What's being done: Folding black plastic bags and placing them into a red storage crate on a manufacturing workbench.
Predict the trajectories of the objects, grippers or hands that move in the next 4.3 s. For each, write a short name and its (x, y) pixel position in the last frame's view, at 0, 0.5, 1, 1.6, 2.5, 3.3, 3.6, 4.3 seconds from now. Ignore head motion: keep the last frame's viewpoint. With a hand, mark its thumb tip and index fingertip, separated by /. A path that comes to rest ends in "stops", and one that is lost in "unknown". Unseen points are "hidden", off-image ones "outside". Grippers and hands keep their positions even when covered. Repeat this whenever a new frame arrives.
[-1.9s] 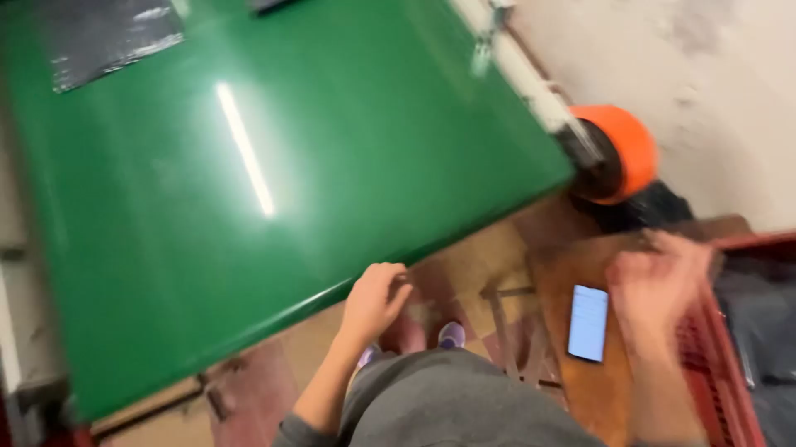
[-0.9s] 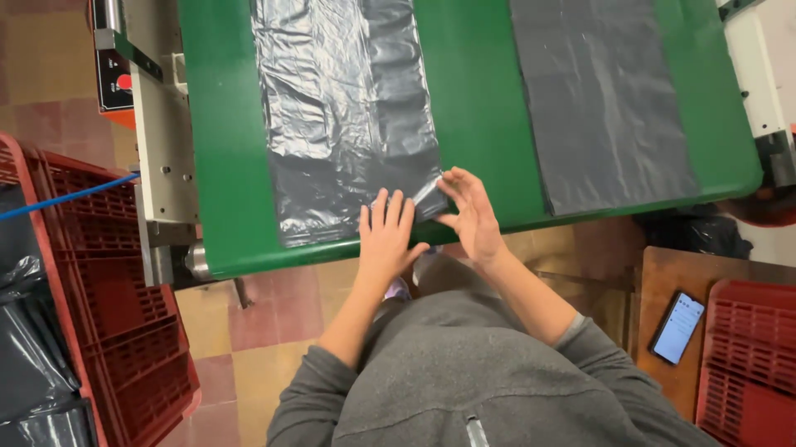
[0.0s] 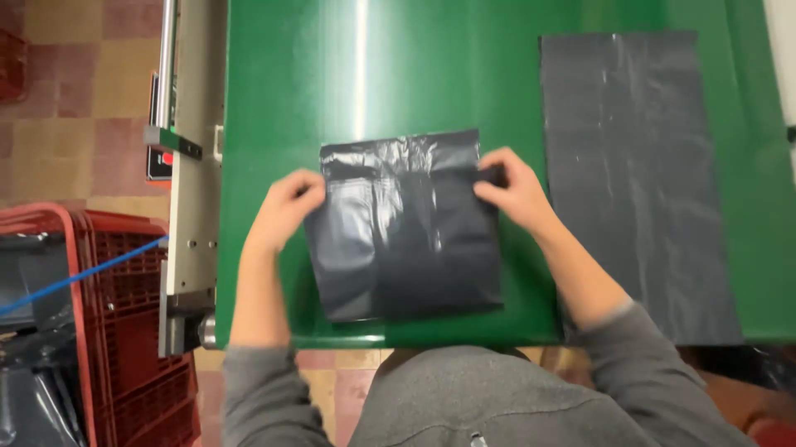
black plastic bag: (404, 230) (400, 205) (409, 218) (413, 258) (477, 258) (398, 253) stops
black plastic bag: (637, 184) (637, 184) (637, 184) (637, 184) (637, 184) (574, 202) (558, 184) (552, 168)
left hand: (322, 195)/(322, 191) (328, 139)/(319, 136) (321, 179)/(370, 184) (374, 319)/(364, 296) (468, 261)/(446, 250) (634, 368)/(632, 357) (552, 162)/(550, 164) (544, 62)/(529, 47)
right hand: (478, 190)/(484, 170) (435, 146)/(438, 111) (441, 168)/(441, 160) (479, 289)/(476, 286) (532, 318)/(526, 307) (789, 356)/(776, 336) (771, 159)/(766, 144) (638, 67)/(643, 50)

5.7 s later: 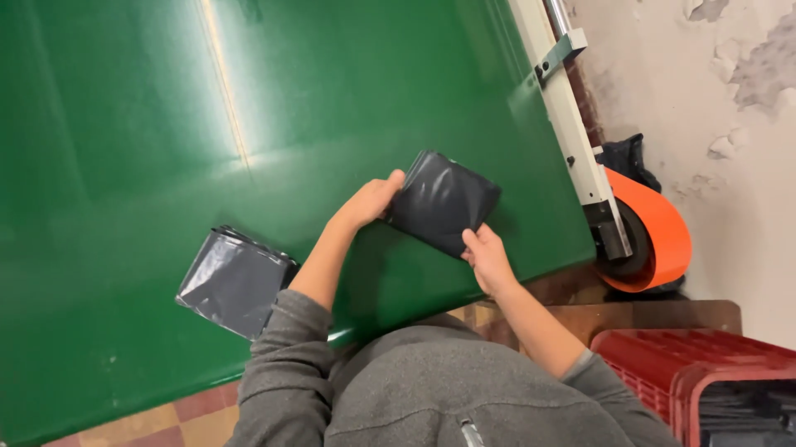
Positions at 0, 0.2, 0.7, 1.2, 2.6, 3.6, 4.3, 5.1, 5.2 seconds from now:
black plastic bag: (234, 282) (234, 282) (234, 282) (292, 266) outside outside hidden hidden hidden
black plastic bag: (444, 204) (446, 205) (299, 270) (220, 276) outside outside hidden hidden hidden
black plastic bag: hidden hidden hidden hidden hidden hidden (182, 278) (230, 389) (227, 395)
left hand: (399, 171)/(407, 207) (422, 194)/(399, 191) (274, 274)/(262, 262) (231, 253)/(205, 237) outside outside outside outside/(312, 433) outside/(319, 440)
right hand: (465, 232)/(457, 222) (466, 230)/(457, 223) (354, 270)/(365, 251) (269, 277)/(287, 242) outside outside (398, 403)/(389, 377) (395, 424)/(362, 404) (379, 429)/(358, 406)

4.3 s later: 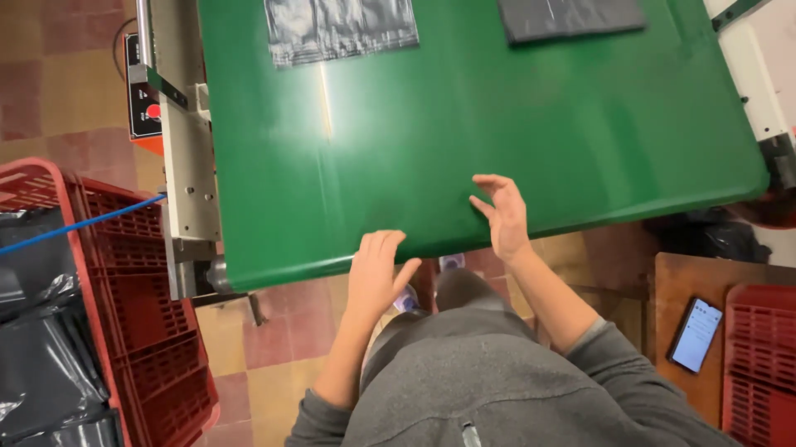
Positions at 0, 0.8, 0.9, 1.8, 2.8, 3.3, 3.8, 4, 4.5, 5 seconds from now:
black plastic bag: (342, 27) (359, 159) (358, 158) (370, 113) (370, 114) (394, 136) (432, 168) (442, 169) (426, 186) (426, 186)
black plastic bag: (572, 17) (572, 17) (572, 17) (572, 17) (572, 17) (572, 17) (572, 17) (572, 17) (622, 94) (630, 73)
left hand: (418, 261)/(401, 235) (432, 273)/(414, 233) (428, 263)/(419, 241) (298, 56)/(291, 52) (259, 88)/(307, 96) (346, 181)/(341, 178) (405, 150)/(391, 153) (422, 155)/(403, 137) (568, 238)/(588, 219) (543, 38)/(544, 39)
right hand: (497, 191)/(485, 181) (494, 208)/(461, 203) (480, 208)/(459, 200) (423, 62)/(421, 44) (421, 124)/(417, 116) (395, 187)/(383, 154) (454, 185)/(446, 182) (488, 209)/(490, 190) (694, 225)/(688, 188) (687, 13)/(688, 4)

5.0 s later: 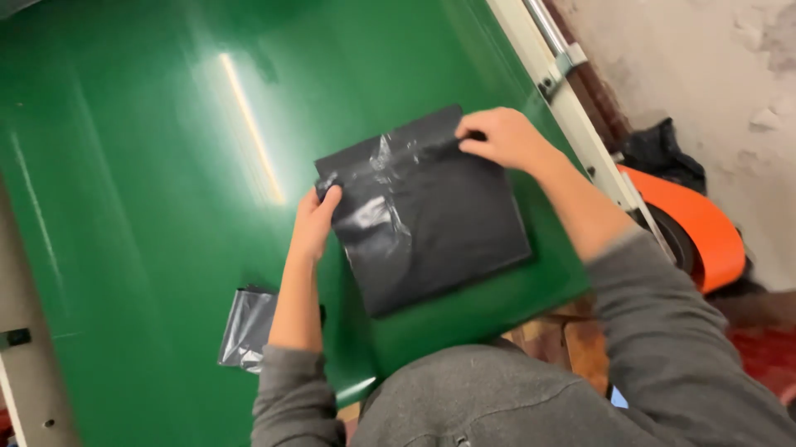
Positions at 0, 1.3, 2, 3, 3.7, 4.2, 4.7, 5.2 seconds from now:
black plastic bag: (251, 328) (251, 328) (251, 328) (294, 372) (291, 419) outside outside outside
black plastic bag: (425, 214) (443, 238) (493, 251) (309, 346) (304, 397) outside outside outside
left hand: (337, 189)/(343, 184) (417, 293)/(390, 267) (459, 249)/(469, 277) (262, 351)/(241, 352) (289, 391)/(283, 375) outside outside outside
right hand: (461, 148)/(461, 137) (500, 255)/(495, 247) (507, 313)/(505, 315) (310, 376)/(319, 337) (302, 406)/(311, 360) outside outside outside

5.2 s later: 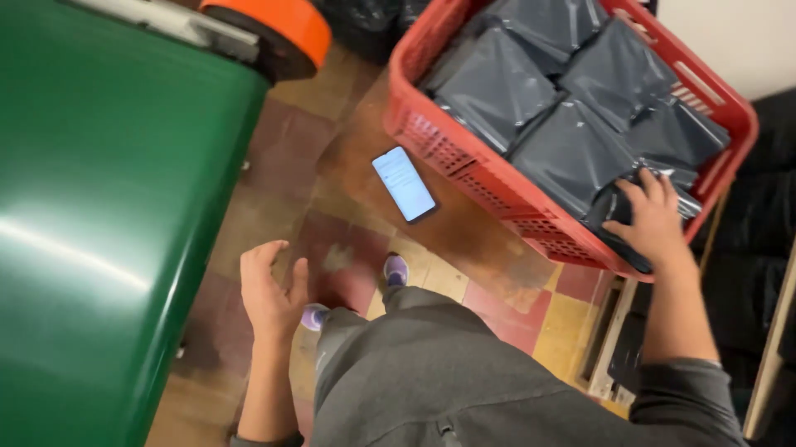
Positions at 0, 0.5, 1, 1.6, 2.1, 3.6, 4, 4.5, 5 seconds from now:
black plastic bag: (641, 217) (640, 264) hidden hidden hidden hidden hidden hidden hidden
black plastic bag: (641, 214) (640, 261) hidden hidden hidden hidden hidden hidden hidden
black plastic bag: hidden hidden outside outside outside outside outside outside (44, 132)
left hand: (304, 260)/(284, 244) (195, 249)/(162, 237) (107, 243)/(75, 232) (134, 223)/(83, 202) (129, 226)/(111, 219) outside (24, 329)/(22, 306) (127, 275)/(98, 267) outside
right hand: (608, 230)/(620, 184) (310, 200)/(296, 183) (175, 156)/(155, 123) (156, 119)/(148, 106) (127, 227)/(63, 189) (78, 59)/(112, 74) (200, 165)/(238, 199) (221, 178)/(229, 181) (64, 42)/(102, 51)

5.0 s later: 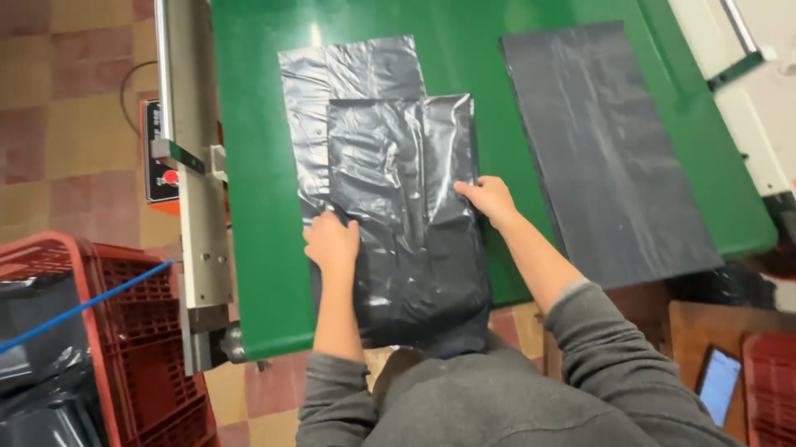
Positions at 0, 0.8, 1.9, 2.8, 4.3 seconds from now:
black plastic bag: (408, 223) (331, 138) (317, 97) (325, 72) (389, 132)
left hand: (356, 221)/(332, 221) (261, 94)/(222, 78) (273, 251)/(280, 228) (239, 45)/(293, 55) (396, 114)/(385, 98)
right hand: (458, 182)/(465, 190) (378, 76)/(394, 59) (461, 200)/(462, 215) (341, 6)/outside (432, 100)/(449, 64)

